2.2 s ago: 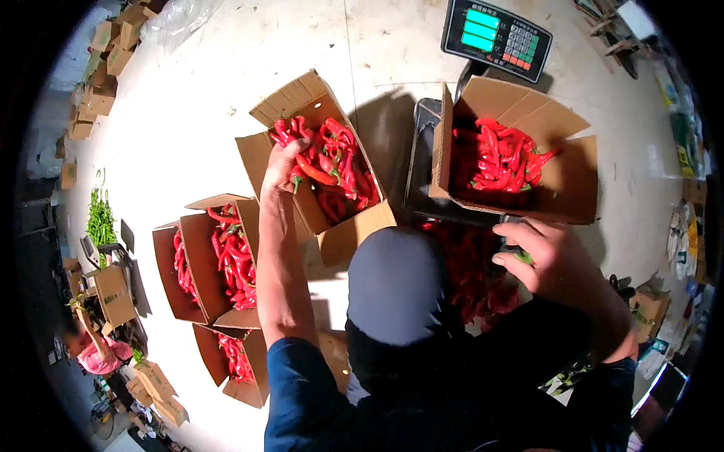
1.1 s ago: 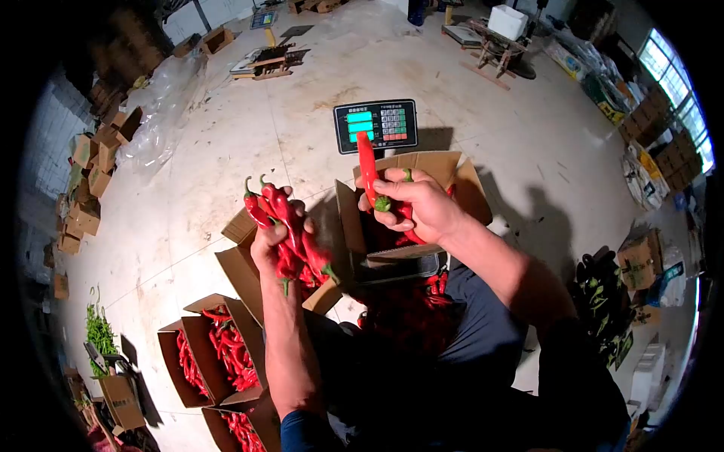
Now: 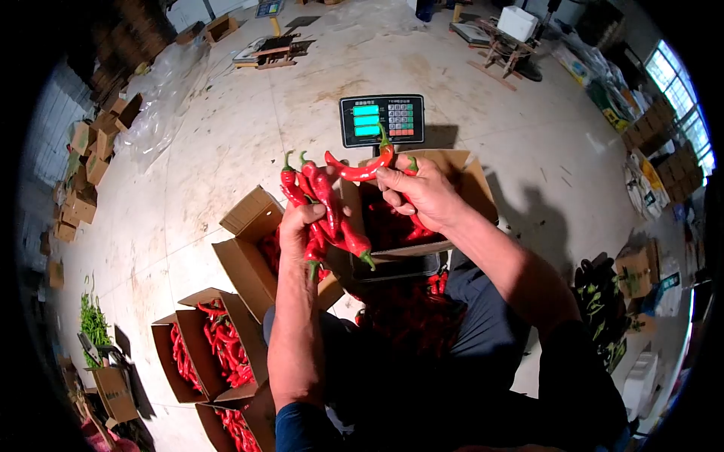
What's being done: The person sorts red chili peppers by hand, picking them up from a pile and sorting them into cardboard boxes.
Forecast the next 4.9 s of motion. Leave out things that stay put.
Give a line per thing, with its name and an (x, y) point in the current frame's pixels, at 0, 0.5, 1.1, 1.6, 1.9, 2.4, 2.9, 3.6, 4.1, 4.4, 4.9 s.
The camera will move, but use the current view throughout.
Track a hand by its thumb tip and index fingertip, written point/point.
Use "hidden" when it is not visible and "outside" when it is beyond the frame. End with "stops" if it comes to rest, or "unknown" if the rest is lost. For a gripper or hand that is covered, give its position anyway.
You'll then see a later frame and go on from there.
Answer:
bunch of red chili peppers: (320, 212) (315, 204) (339, 214) (338, 218) (333, 211) (326, 205) (322, 205) (324, 204) (335, 206) stops
red chili pepper with green stem: (412, 203) (420, 187) (411, 201) (408, 203) (429, 175) (403, 211) (409, 225) (415, 219) (406, 212) (406, 210) (397, 229)
dark red chili pepper: (322, 190) (317, 184) (369, 194) (362, 202) (389, 164) hidden hidden hidden hidden hidden hidden
long red chili pepper: (353, 240) (358, 220) (378, 232) (377, 232) (372, 219) (361, 200) (358, 198) (371, 188) (368, 199) (370, 199) hidden
wrinkled red chili pepper: (293, 190) (286, 185) (314, 185) (315, 187) (302, 182) (297, 184) (297, 186) (302, 183) (316, 182) stops
left hand: (316, 205)/(322, 166) (320, 196)/(315, 167) (348, 199)/(347, 172) (352, 200)/(340, 177) (336, 190)/(327, 168) (330, 189)/(322, 165) (333, 194)/(327, 172) (334, 189)/(327, 170) (345, 190)/(347, 184) (348, 190)/(348, 184) (340, 183)/(341, 182)
right hand: (380, 172)/(383, 175) (394, 192)/(404, 185) (386, 200)/(370, 195) (376, 209)/(371, 199) (397, 175)/(392, 164) (378, 214)/(377, 200) (381, 195)/(370, 213) (392, 195)/(379, 205) (379, 212)/(377, 217) (379, 212)/(379, 220) (373, 240)/(372, 212)

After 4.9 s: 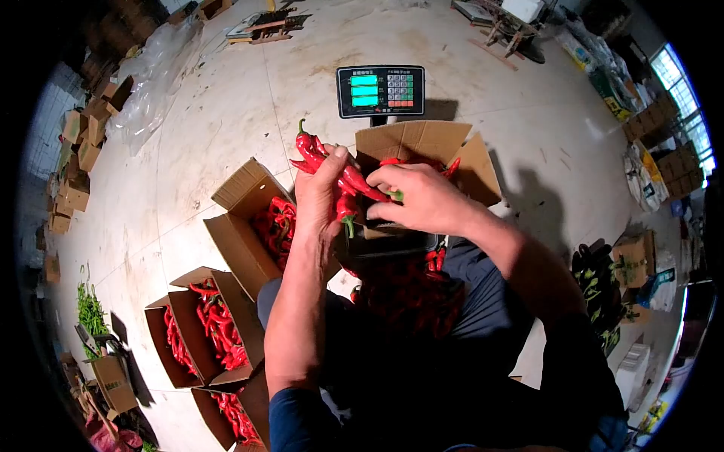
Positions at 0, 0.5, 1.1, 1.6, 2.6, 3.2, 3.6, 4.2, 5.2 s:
bunch of red chili peppers: (333, 177) (322, 169) (334, 176) (340, 175) (352, 196) (357, 193) (357, 195) (358, 196) (332, 180)
red chili pepper with green stem: (398, 200) (415, 180) (415, 187) (418, 157) (434, 158) (432, 162) (427, 164) (436, 163) hidden
tapered red chili pepper: (360, 183) (359, 153) (364, 156) hidden hidden hidden hidden hidden hidden
wrinkled red chili pepper: (311, 150) (302, 150) (317, 150) (334, 155) (394, 152) (390, 155) (388, 156) (404, 153) hidden
large curved red chili pepper: (346, 207) (338, 211) (347, 208) (352, 213) (349, 218) (356, 218) (357, 219) (360, 219) (343, 165)
red chili pepper with orange shoulder: hidden hidden hidden hidden (337, 172) (343, 174) (344, 175) (342, 173) (328, 184)
left hand: (337, 150)/(338, 150) (343, 157)/(339, 134) (353, 154)/(349, 149) (365, 159)/(355, 154) (366, 169)/(382, 163) (385, 178)/(384, 171) (387, 179)/(382, 173) (371, 157)/(378, 165) (279, 153)/(336, 143)
right hand: (372, 212)/(371, 182) (379, 172)/(368, 173) (382, 166)/(376, 172) (396, 147)/(403, 145) (405, 155)/(389, 142) (402, 155)/(386, 142) (396, 152)/(382, 143) (403, 137)/(404, 137) (375, 214)/(360, 192)

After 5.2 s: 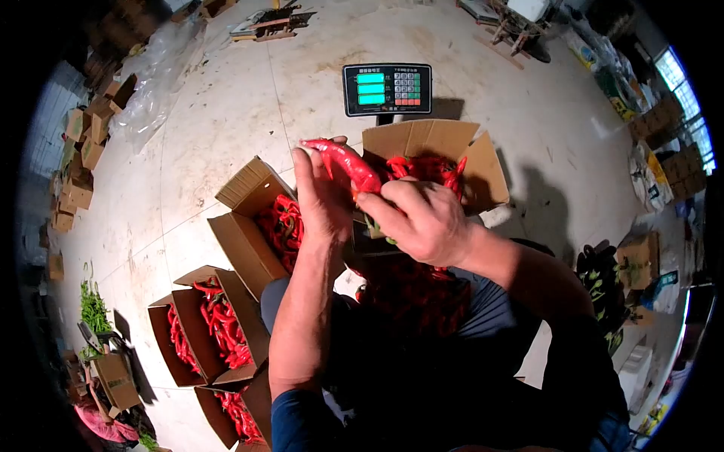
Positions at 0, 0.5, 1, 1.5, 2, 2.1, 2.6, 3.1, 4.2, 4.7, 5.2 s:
red chili pepper with green stem: hidden hidden (417, 215) (440, 193) (426, 183) (418, 191) (433, 199) (435, 202) hidden hidden (475, 166)
large curved red chili pepper: (351, 165) (358, 161) (364, 162) (372, 164) (376, 164) (378, 165) (381, 160) (389, 173) hidden hidden hidden
red chili pepper with orange shoulder: (335, 185) (326, 191) (332, 187) (335, 189) (337, 184) (339, 184) (338, 186) (341, 187) (385, 172) (391, 180) hidden
left hand: (285, 152)/(343, 143) (342, 162)/(352, 141) (358, 158)/(357, 155) (353, 160)/(360, 146) (357, 152)/(360, 161) (358, 154)/(360, 161) (362, 154)/(366, 152) (368, 158)/(369, 155) (370, 157)/(373, 160) (363, 168)/(380, 161) (439, 281)/(429, 243)
right hand: (384, 216)/(368, 194) (395, 214)/(380, 197) (393, 205)/(389, 172) (406, 185)/(395, 166) (398, 187)/(398, 153) (393, 186)/(397, 161) (405, 166)/(392, 189) (399, 169)/(397, 189) (389, 194)/(413, 177) (402, 205)/(426, 179) (495, 104)/(450, 134)

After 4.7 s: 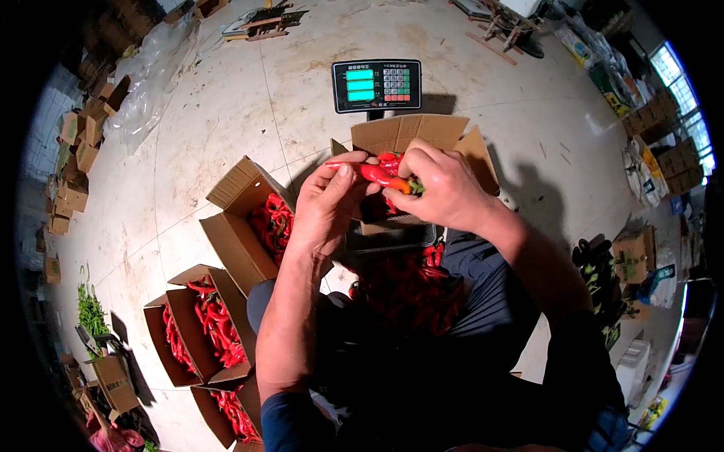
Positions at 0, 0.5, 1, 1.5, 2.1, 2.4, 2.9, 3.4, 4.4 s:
red chili pepper with green stem: hidden (460, 159) (419, 169) (400, 160) hidden hidden hidden hidden hidden
left hand: (347, 162)/(365, 156) (427, 276)/(417, 237) (407, 189)/(414, 188) (358, 158)/(360, 163) (282, 249)/(278, 242) (292, 237)/(267, 223) (281, 214)/(258, 211) (279, 215)/(255, 214) (280, 221)/(266, 204)
right hand: (387, 199)/(411, 172) (480, 96)/(434, 127) (444, 104)/(395, 133) (403, 133)/(392, 114) (425, 149)/(433, 128) (396, 220)/(391, 197) (392, 243)/(384, 216) (389, 245)/(378, 219) (387, 253)/(376, 226)

